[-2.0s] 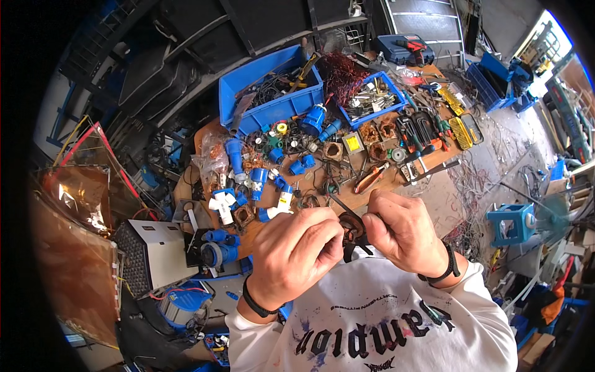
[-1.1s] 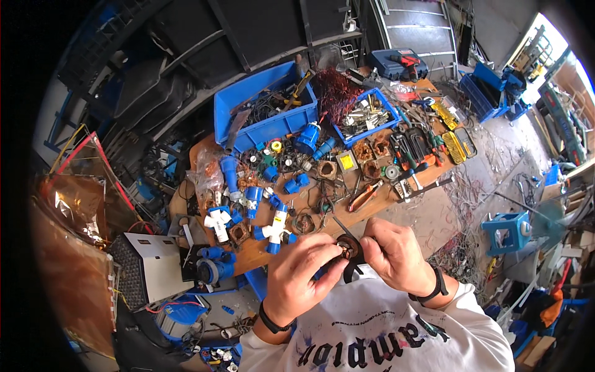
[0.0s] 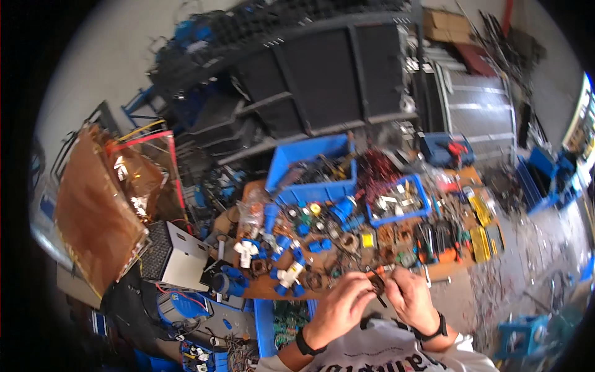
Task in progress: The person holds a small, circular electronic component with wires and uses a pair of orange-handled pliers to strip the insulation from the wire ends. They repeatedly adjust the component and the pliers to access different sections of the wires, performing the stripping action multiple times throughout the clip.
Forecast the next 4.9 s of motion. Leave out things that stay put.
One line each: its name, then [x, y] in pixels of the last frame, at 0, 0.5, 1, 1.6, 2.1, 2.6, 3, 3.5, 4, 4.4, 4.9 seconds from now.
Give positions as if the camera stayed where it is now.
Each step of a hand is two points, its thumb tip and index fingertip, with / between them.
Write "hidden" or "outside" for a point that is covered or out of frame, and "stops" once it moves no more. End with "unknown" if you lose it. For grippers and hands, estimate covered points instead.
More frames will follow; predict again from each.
small round metal component with protruding arms: [377, 284] [387, 280] [392, 290] [391, 294] [391, 295] [395, 305] [395, 306] [396, 303] [398, 303] [397, 305] [393, 307]
left hand: [373, 294]/[370, 285] [382, 290]/[379, 276] [388, 299]/[385, 287] [389, 304]/[385, 295] [387, 305]/[381, 296] [390, 314]/[387, 305] [394, 312]/[389, 304] [397, 313]/[388, 305] [399, 312]/[396, 304] [398, 314]/[395, 306] [397, 315]/[390, 306]
right hand: [386, 284]/[394, 286] [398, 275]/[406, 282] [399, 287]/[411, 293] [400, 294]/[410, 298] [397, 295]/[409, 298] [406, 303]/[414, 306] [400, 313]/[413, 307] [398, 311]/[401, 309] [403, 307]/[404, 310] [402, 310]/[405, 313] [398, 310]/[403, 312]

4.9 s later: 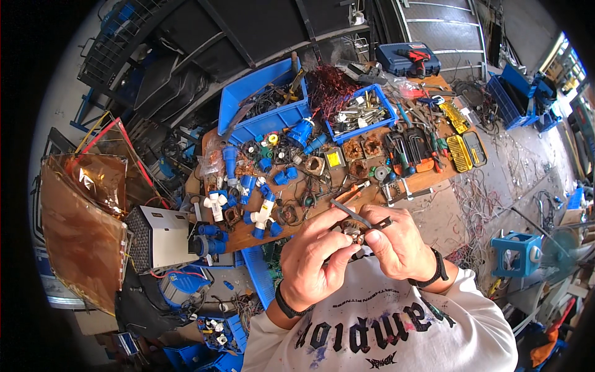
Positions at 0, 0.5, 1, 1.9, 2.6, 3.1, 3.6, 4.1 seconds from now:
small round metal component with protruding arms: [353, 232] [350, 231] [349, 230] [349, 232] [350, 239] [345, 236] [293, 227] [234, 231]
left hand: [360, 242]/[346, 232] [357, 240]/[344, 231] [354, 240]/[342, 230] [356, 243]/[339, 234] [356, 248]/[342, 239] [351, 248]/[338, 236] [279, 240]/[267, 227] [221, 236]/[216, 224]
right hand: [361, 235]/[371, 237] [358, 234]/[367, 235] [356, 234]/[367, 234] [356, 237]/[367, 237] [358, 242]/[366, 240] [354, 236]/[356, 238] [301, 218]/[301, 241] [242, 222]/[240, 242]

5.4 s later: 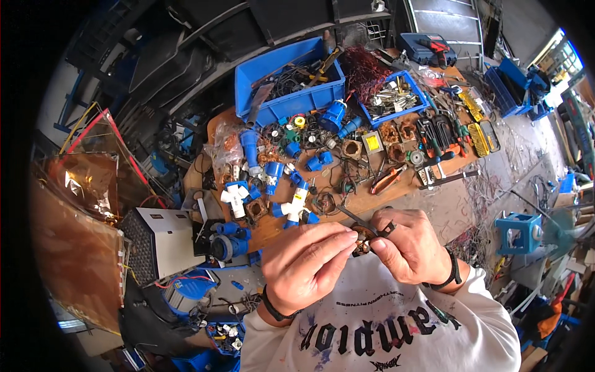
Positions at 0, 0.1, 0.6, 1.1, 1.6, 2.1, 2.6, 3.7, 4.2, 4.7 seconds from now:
left hand: [351, 240]/[350, 232] [352, 240]/[352, 230] [343, 242]/[349, 235] [345, 245]/[349, 237] [357, 249]/[353, 230] [354, 246]/[350, 229] [354, 246]/[350, 229] [357, 249]/[344, 227] [357, 258]/[318, 201] [361, 268]/[354, 198]
right hand: [367, 245]/[386, 243] [367, 244]/[388, 244] [363, 248]/[384, 243] [364, 248]/[386, 247] [370, 232]/[372, 253] [362, 239]/[376, 248] [363, 240]/[371, 245] [361, 248]/[365, 238] [370, 232]/[366, 249] [374, 233]/[352, 256]

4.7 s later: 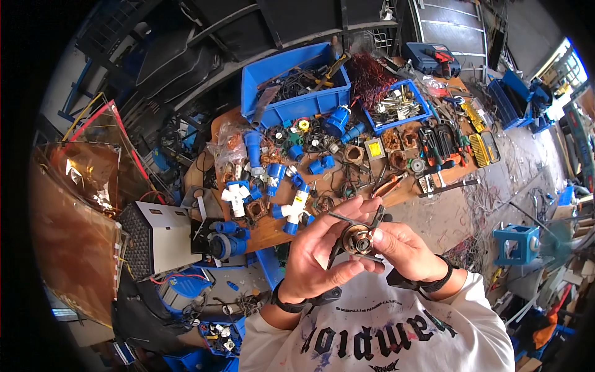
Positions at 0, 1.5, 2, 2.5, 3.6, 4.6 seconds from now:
small round metal component with protruding arms: [359, 240] [353, 241] [352, 254] [344, 247] [332, 240] [334, 225]
left hand: [363, 265]/[358, 196] [357, 247]/[354, 211] [358, 270]/[360, 225] [352, 266]/[353, 217] [334, 263]/[339, 208] [330, 240]/[340, 198]
right hand: [377, 231]/[353, 254] [377, 238]/[381, 233] [383, 225]/[388, 219] [384, 236]/[388, 231] [373, 230]/[374, 223] [361, 254]/[361, 248]

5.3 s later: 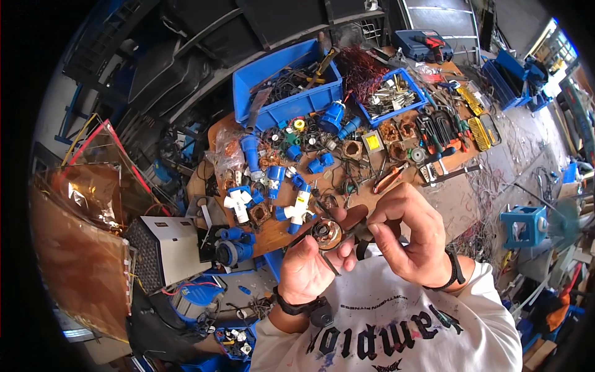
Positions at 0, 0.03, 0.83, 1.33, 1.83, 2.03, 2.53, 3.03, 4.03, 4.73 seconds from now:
small round metal component with protruding arms: [326, 233] [327, 234] [330, 233] [329, 229] [330, 235] [331, 239] [334, 243] [337, 243] [328, 250] [321, 251]
left hand: [296, 237]/[337, 207] [296, 238]/[338, 208] [296, 227]/[342, 213] [297, 228]/[346, 213] [302, 252]/[339, 221] [314, 259]/[343, 226] [320, 262]/[349, 228] [306, 256]/[347, 230] [291, 244]/[348, 240] [284, 244]/[338, 247]
right hand: [373, 228]/[376, 221] [374, 228]/[377, 221] [374, 222]/[378, 217] [377, 223]/[380, 220] [376, 232]/[378, 227] [374, 233]/[378, 230] [381, 241]/[376, 235] [384, 243]/[378, 235] [382, 254]/[384, 247] [376, 254]/[378, 245]

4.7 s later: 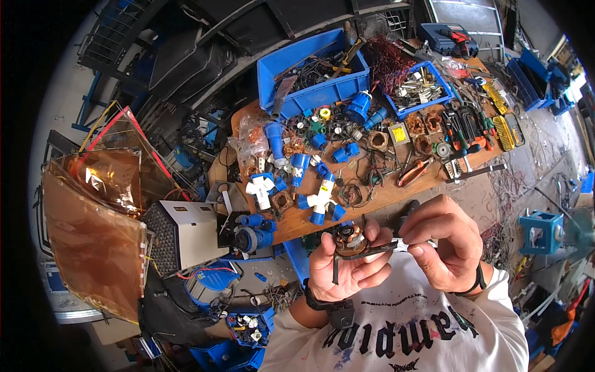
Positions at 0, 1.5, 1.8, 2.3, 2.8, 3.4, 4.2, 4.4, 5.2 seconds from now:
small round metal component with protruding arms: [350, 240] [359, 244] [359, 246] [358, 249] [356, 244] [355, 237] [310, 234] [314, 238] [320, 214]
orange-handled pliers: [416, 171] [416, 171] [416, 171] [416, 171] [416, 171] [416, 171] [416, 171] [414, 172] [435, 166]
left hand: [311, 232]/[367, 237] [326, 259]/[372, 230] [326, 262]/[371, 231] [328, 265]/[367, 233] [326, 252]/[373, 230] [321, 236]/[374, 228] [304, 232]/[307, 236] [308, 236]/[309, 238] [314, 216]/[317, 211]
right hand: [405, 247]/[408, 237] [396, 243]/[397, 229] [395, 243]/[398, 230] [393, 245]/[397, 232] [392, 243]/[398, 229] [393, 241]/[396, 227] [414, 192]/[413, 195] [408, 182]/[406, 188] [427, 180]/[428, 184]

